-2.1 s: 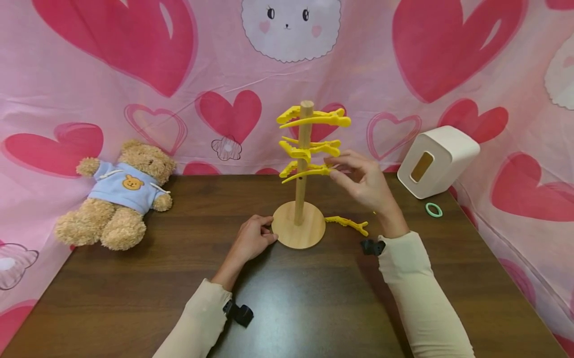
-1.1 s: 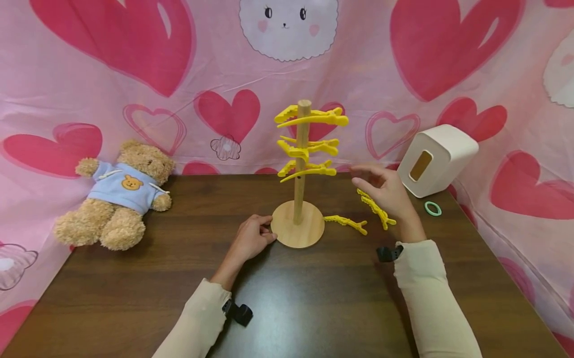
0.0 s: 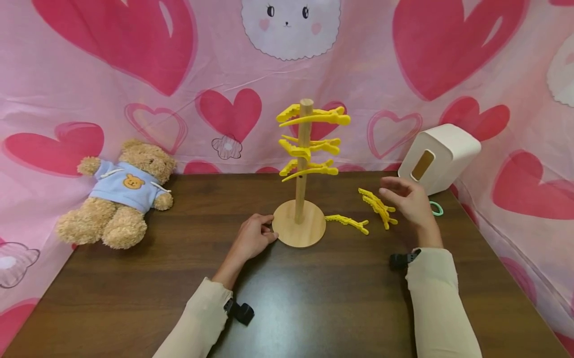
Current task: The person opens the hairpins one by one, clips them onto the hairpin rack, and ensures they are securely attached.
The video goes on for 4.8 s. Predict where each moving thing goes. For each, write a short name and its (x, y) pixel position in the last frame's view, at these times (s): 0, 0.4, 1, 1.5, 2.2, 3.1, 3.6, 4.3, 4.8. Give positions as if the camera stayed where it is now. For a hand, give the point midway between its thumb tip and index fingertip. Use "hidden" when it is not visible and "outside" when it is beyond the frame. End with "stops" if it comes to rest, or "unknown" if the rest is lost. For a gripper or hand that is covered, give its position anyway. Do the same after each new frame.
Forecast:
yellow hair clip: (376, 200) (376, 200) (375, 199) (376, 198) (377, 197) (374, 186) (369, 182) (354, 181) (343, 185)
right hand: (383, 185) (389, 191) (387, 204) (390, 205) (392, 207) (392, 190) (390, 186) (375, 185) (365, 187)

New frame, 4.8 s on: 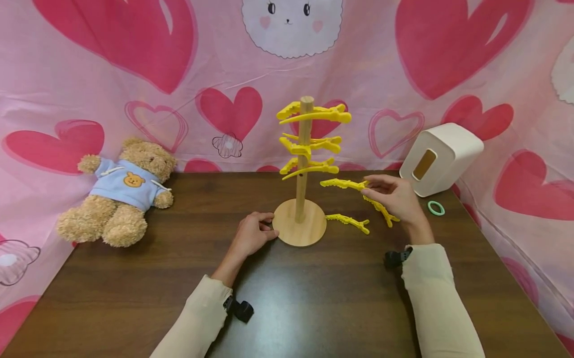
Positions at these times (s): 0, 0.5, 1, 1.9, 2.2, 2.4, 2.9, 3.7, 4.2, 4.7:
yellow hair clip: (343, 184) (337, 185) (334, 183) (325, 184) (318, 182) (315, 182) (307, 182) stops
right hand: (366, 186) (359, 187) (357, 186) (345, 185) (338, 185) (334, 184) (327, 185) (326, 182) (339, 180) (361, 181)

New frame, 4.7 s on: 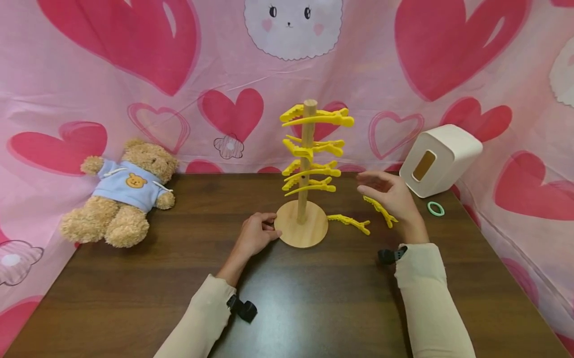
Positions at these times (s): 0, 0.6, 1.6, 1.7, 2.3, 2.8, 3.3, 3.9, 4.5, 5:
yellow hair clip: (349, 221) (349, 221) (348, 220) (348, 220) (348, 215) (346, 200) (343, 192) (340, 192) (328, 197) (314, 197)
right hand: (361, 182) (362, 204) (362, 230) (363, 230) (364, 225) (364, 201) (363, 194) (360, 193) (344, 197) (333, 198)

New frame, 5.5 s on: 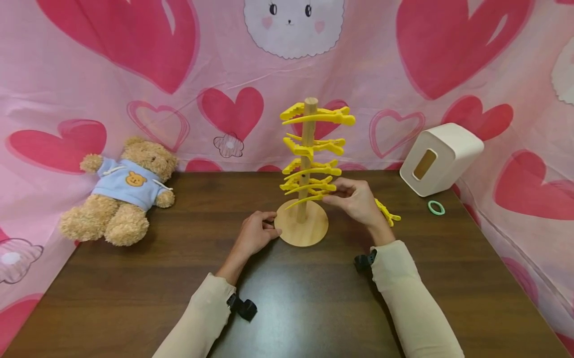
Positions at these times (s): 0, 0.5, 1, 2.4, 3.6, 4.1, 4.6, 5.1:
yellow hair clip: (385, 211) (385, 211) (385, 211) (385, 211) (385, 211) (379, 208) (378, 207) (373, 201)
right hand: (325, 195) (325, 196) (326, 196) (374, 188) (391, 212) (387, 219) (388, 219) (384, 212)

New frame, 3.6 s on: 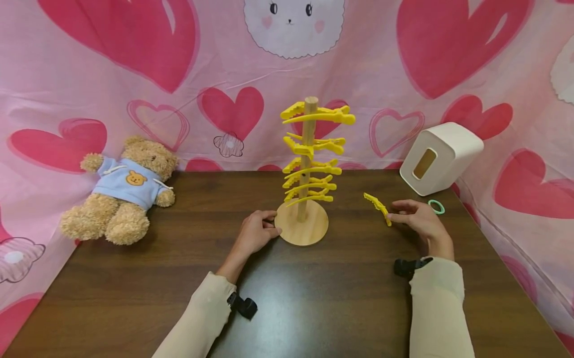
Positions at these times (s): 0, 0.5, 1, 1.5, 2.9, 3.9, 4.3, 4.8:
yellow hair clip: (380, 207) (380, 207) (380, 206) (375, 199) (355, 191) (337, 201) (327, 205) (315, 207)
right hand: (391, 211) (387, 218) (388, 218) (384, 211) (377, 195) (354, 200) (343, 203) (332, 204)

